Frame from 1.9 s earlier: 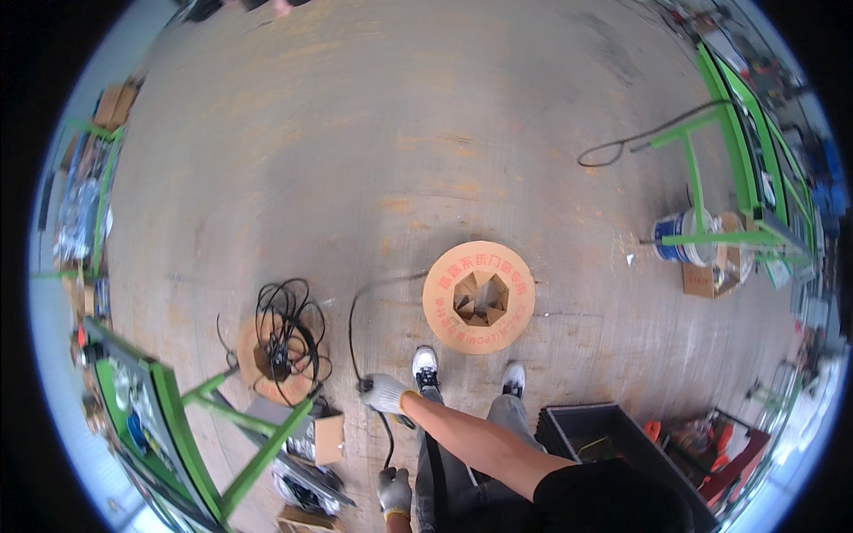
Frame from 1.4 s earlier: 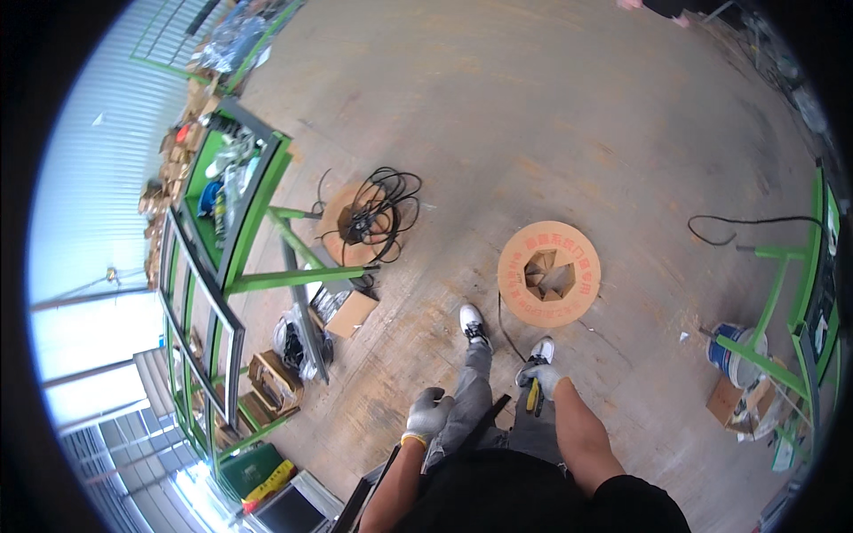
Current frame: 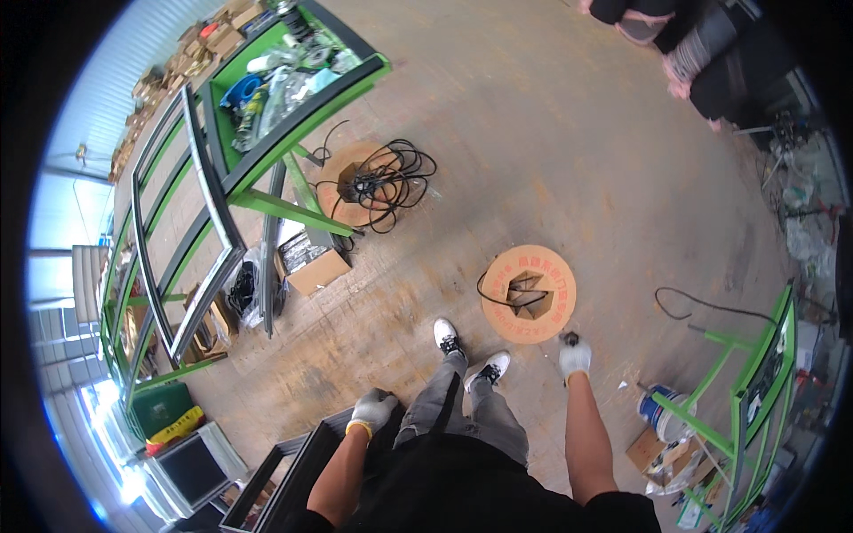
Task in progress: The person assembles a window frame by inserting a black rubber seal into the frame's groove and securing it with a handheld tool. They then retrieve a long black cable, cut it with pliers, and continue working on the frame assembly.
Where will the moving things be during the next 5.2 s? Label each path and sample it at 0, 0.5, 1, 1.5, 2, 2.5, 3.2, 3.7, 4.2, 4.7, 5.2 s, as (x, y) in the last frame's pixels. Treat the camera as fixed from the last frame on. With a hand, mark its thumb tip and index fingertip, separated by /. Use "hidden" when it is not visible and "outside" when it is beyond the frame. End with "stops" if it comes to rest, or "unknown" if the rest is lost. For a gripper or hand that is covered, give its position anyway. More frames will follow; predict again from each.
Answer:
yellow-handled pliers: (570, 342) (587, 325) (586, 284) (379, 256) (233, 256) (226, 298) (239, 405) (270, 283) (292, 275) (284, 300) (260, 279)
bundle of gray profile bars: (271, 253) (271, 253) (271, 253) (271, 253) (271, 253) (271, 253) (271, 253) (274, 271) (286, 261) (270, 269) (270, 269)
left hand: (393, 398)/(385, 397) (385, 376)/(386, 378) (412, 399)/(414, 403) (416, 422)/(425, 425) (385, 433)/(396, 432) (319, 434)/(324, 435) (252, 440)/(258, 438) (280, 395)/(284, 393) (281, 375)/(285, 373) (287, 372)/(290, 371) (280, 368)/(285, 368)
right hand: (563, 339)/(563, 341) (573, 326)/(572, 322) (570, 274)/(567, 269) (377, 274)/(380, 271) (232, 262)/(230, 252) (222, 295)/(222, 286) (237, 405)/(243, 401) (278, 301)/(278, 293) (299, 293)/(299, 289) (284, 303)/(286, 298) (262, 283)/(258, 271)

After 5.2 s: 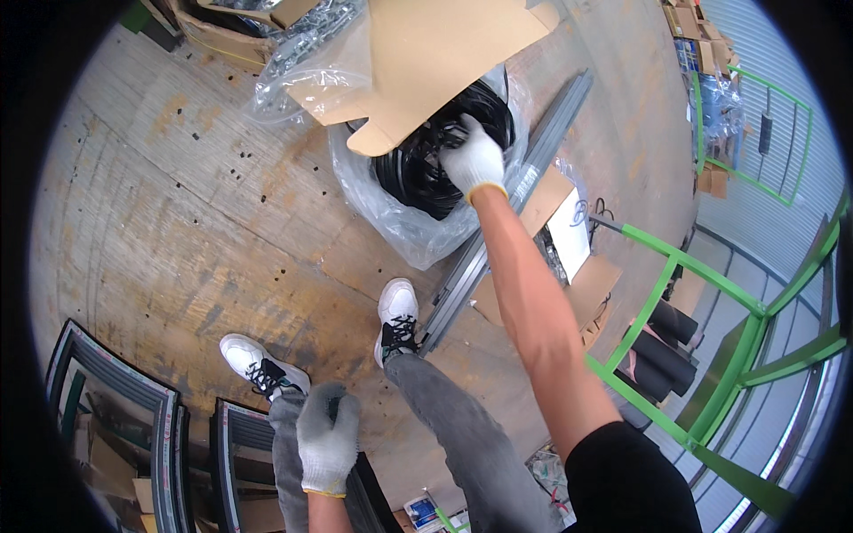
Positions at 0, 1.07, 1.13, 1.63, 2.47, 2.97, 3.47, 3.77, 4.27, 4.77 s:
yellow-handled pliers: (450, 137) outside outside outside outside outside hidden outside outside outside
long black rubber seal strip: (440, 157) (347, 503) (338, 527) hidden hidden hidden hidden outside outside outside
left hand: (348, 400)/(342, 393) (386, 528)/(385, 486) outside/(378, 524) unknown
right hand: (444, 150)/(465, 124) outside outside outside outside outside unknown

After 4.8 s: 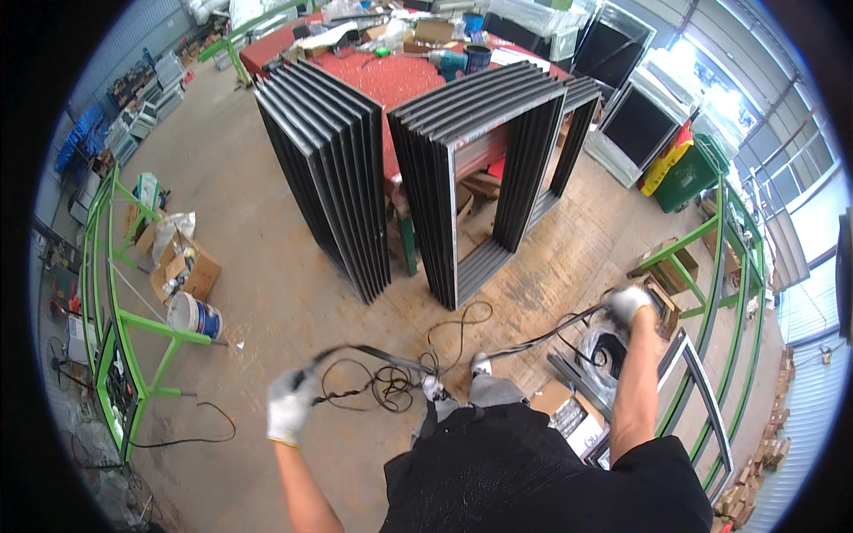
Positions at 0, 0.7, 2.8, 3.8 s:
yellow-handled pliers: (616, 306) (493, 130) (485, 96) (485, 96)
long black rubber seal strip: (420, 366) (421, 363) (376, 420) (311, 385)
left hand: (313, 376)/(311, 379) (398, 381)/(387, 385) (211, 470)/(213, 471) (275, 415)/(277, 409)
right hand: (609, 299)/(613, 307) (493, 132)/(496, 124) unknown

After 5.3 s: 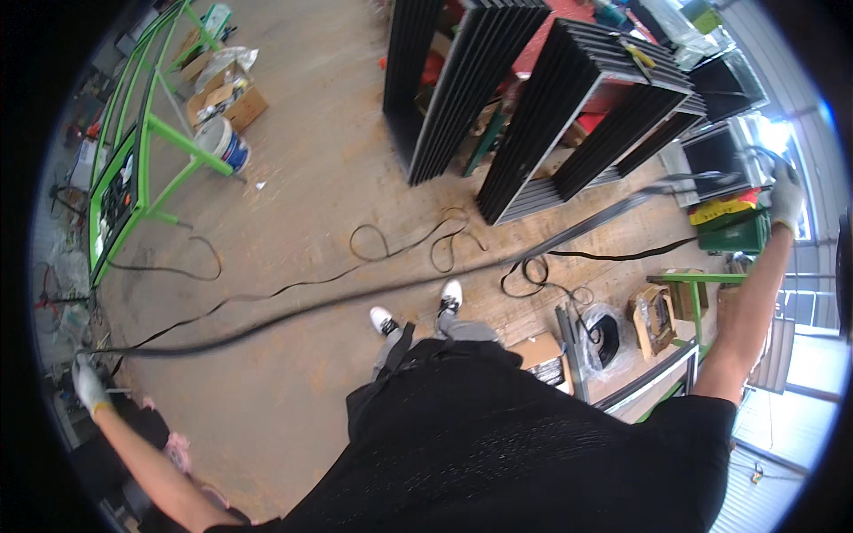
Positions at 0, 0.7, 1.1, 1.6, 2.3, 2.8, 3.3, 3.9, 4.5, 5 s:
long black rubber seal strip: (440, 277) (469, 188) (465, 210) (406, 217) (327, 226) (345, 308) (320, 237) (369, 214) (429, 193) (525, 216)
left hand: (85, 348)/(84, 339) (459, 256)/(455, 226) (399, 214)/(428, 203) (403, 204)/(410, 213) (93, 288)/(86, 269) (138, 384)/(140, 397) (293, 245)/(298, 252) (101, 379)/(100, 381) (421, 200)/(416, 207) (474, 244)/(465, 244)
right hand: (777, 158)/(778, 160) (557, 158)/(553, 138) (525, 202)/(521, 180) (419, 240)/(416, 234) (472, 188)/(465, 181) (553, 181)/(545, 167) (345, 225)/(352, 212) (590, 127)/(590, 126) (435, 182)/(432, 173) (583, 174)/(584, 172)

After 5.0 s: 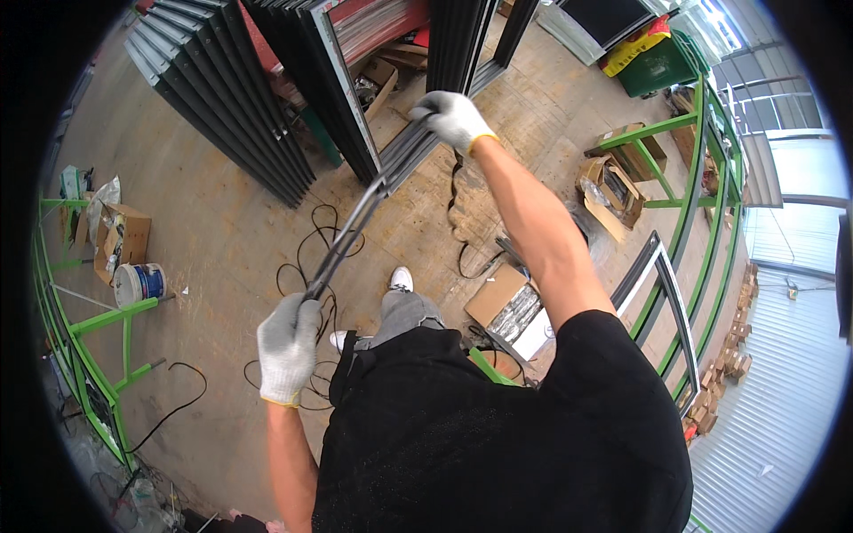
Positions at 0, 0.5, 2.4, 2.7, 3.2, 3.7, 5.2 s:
long black rubber seal strip: (357, 220) (407, 197) (349, 239) (299, 233) (236, 198) (278, 120) (283, 55)
left hand: (307, 305)/(304, 304) (224, 326)/(225, 327) unknown
right hand: (415, 113)/(419, 108) (563, 103)/(568, 104) (548, 69)/(550, 70) (343, 149)/(338, 141) (263, 159)/(275, 145) (503, 68)/(509, 74) (429, 3)/(429, 0)

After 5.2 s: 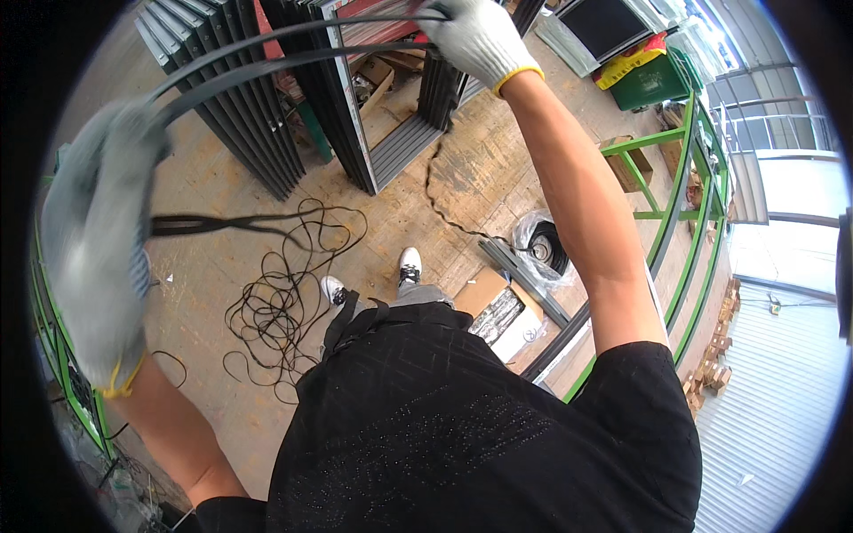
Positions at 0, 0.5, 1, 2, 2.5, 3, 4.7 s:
long black rubber seal strip: (293, 47) (297, 173) (371, 294) (268, 78) (266, 112) (379, 206) (390, 245)
right hand: (433, 9)/(433, 6) (554, 81)/(560, 82) (630, 70)/(617, 77) (280, 53)/(302, 61) (513, 50)/(516, 56) (530, 58)/(526, 56) (652, 89)/(645, 91)

